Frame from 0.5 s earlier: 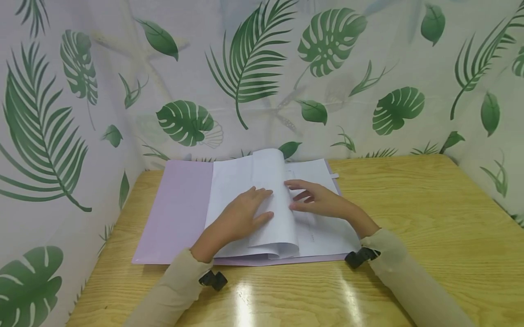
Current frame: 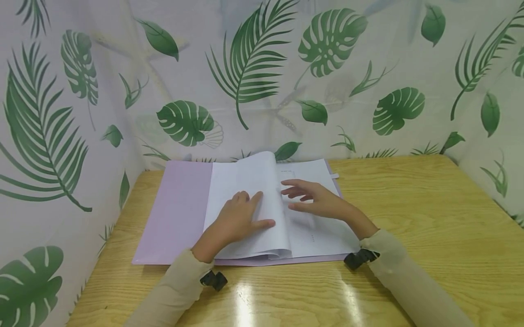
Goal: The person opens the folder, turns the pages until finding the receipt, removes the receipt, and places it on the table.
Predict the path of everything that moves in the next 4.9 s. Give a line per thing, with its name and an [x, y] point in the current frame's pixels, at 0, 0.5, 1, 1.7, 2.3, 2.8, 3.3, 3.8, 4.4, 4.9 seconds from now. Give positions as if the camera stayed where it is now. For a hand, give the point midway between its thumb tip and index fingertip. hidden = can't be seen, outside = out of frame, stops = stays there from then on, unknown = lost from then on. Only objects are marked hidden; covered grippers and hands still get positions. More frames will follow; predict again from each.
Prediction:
white printed page: [259, 202] [250, 204] [242, 206] [236, 209] stops
left hand: [275, 204] [276, 207] [277, 211] [274, 211] [271, 214] [270, 215] unknown
right hand: [291, 192] [301, 184] [318, 172] [328, 175] [329, 179] [328, 180] [329, 178] [333, 170] [335, 174] [328, 180]

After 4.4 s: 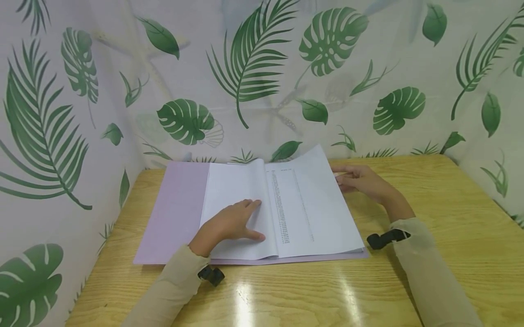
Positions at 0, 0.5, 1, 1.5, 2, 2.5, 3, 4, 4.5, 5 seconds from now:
white printed page: [310, 203] [309, 202] [303, 201] [298, 200] [288, 200] [282, 201] [268, 200] [247, 205] [241, 206] [237, 208]
right hand: [335, 174] [328, 179] [314, 182] [305, 180] [297, 188] [294, 187] [291, 188] [294, 188] [310, 177] [324, 173]

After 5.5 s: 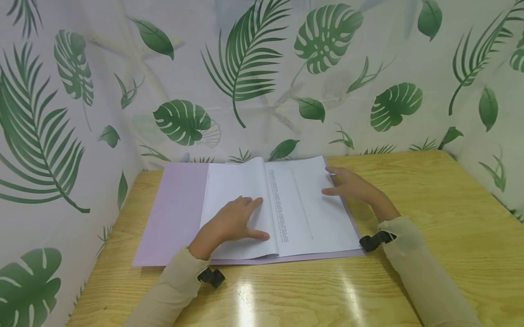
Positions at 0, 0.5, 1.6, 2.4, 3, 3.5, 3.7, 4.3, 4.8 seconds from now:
white printed page: [309, 205] [309, 205] [309, 200] [308, 200] [302, 199] [295, 198] [291, 199] [276, 200] [273, 200]
left hand: [273, 213] [272, 213] [272, 212] [272, 213] [272, 212] [273, 211] [273, 209] [263, 195] [276, 193]
right hand: [326, 178] [326, 181] [330, 172] [327, 180] [315, 180] [307, 177] [301, 182] [295, 192] [293, 193]

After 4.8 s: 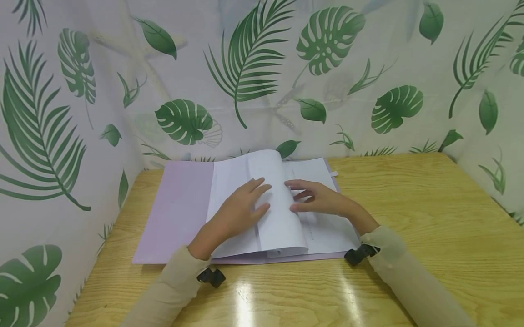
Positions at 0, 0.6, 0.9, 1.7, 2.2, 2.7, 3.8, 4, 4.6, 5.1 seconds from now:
white printed page: [273, 201] [258, 201] [250, 203] [246, 204] [241, 206] [237, 208] stops
white printed page: [322, 215] [322, 215] [322, 215] [322, 215] [322, 215] [322, 215] [322, 215] [322, 215] [322, 215] [311, 206]
right hand: [293, 193] [290, 191] [288, 193] [285, 198] [297, 192] [315, 178] [326, 180] [325, 181] unknown

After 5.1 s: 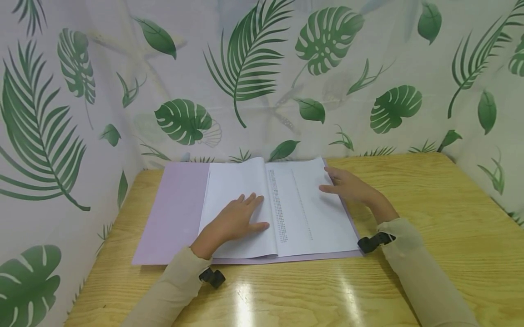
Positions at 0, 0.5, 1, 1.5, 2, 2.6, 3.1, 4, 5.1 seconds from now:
white printed page: [308, 205] [308, 203] [308, 201] [304, 202] [297, 203] [296, 201] [288, 198] [286, 204] [276, 204]
right hand: [325, 176] [328, 169] [328, 171] [324, 181] [313, 182] [305, 180] [298, 187] [296, 192] [291, 191]

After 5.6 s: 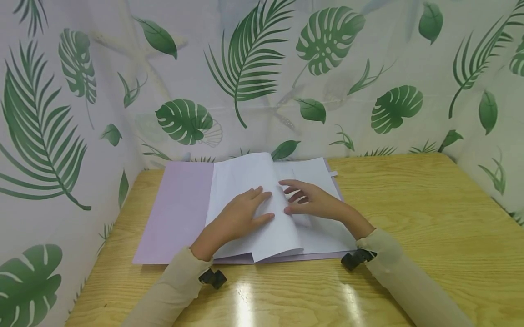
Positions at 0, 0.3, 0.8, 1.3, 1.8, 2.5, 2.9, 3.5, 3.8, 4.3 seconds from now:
white printed page: [267, 206] [256, 205] [247, 204] [245, 204] [241, 207] stops
right hand: [288, 194] [287, 195] [285, 196] [288, 194] [299, 184] [318, 168] [324, 170] [326, 175] stops

